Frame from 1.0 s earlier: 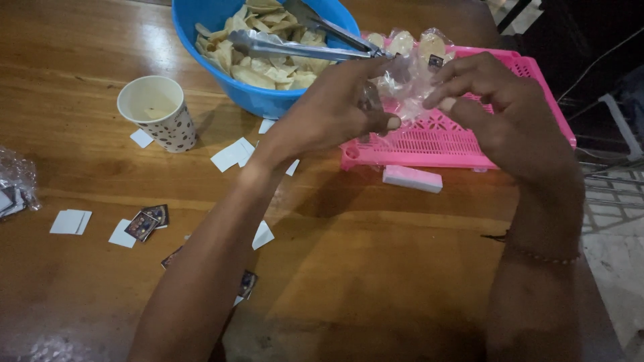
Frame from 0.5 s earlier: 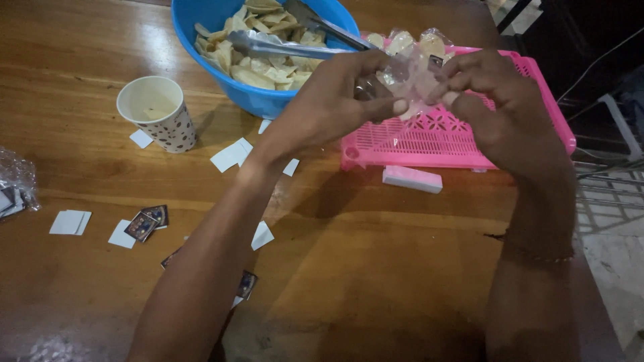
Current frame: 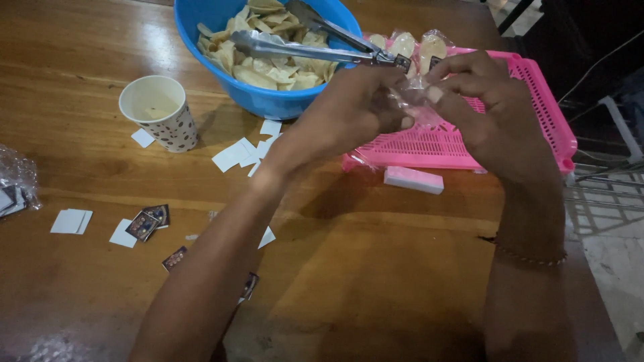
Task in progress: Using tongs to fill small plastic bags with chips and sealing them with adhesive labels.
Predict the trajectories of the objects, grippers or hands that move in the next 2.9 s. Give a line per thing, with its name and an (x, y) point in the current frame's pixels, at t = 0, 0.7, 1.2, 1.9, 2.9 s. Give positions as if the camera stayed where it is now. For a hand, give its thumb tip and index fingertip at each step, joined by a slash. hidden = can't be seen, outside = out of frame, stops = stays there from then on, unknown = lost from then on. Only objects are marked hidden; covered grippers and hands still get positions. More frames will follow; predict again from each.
small clear plastic bag: (404, 103) (406, 104) (364, 38) outside (263, 4)
metal tongs: (308, 43) (308, 43) (308, 43) (308, 43) (316, 10)
left hand: (412, 120)/(418, 109) (431, 124)/(415, 121) (369, 42)/(359, 49) outside outside
right hand: (436, 95)/(425, 97) (424, 95)/(415, 93) (427, 45)/(414, 30) (306, 83)/(339, 51) (330, 32)/outside

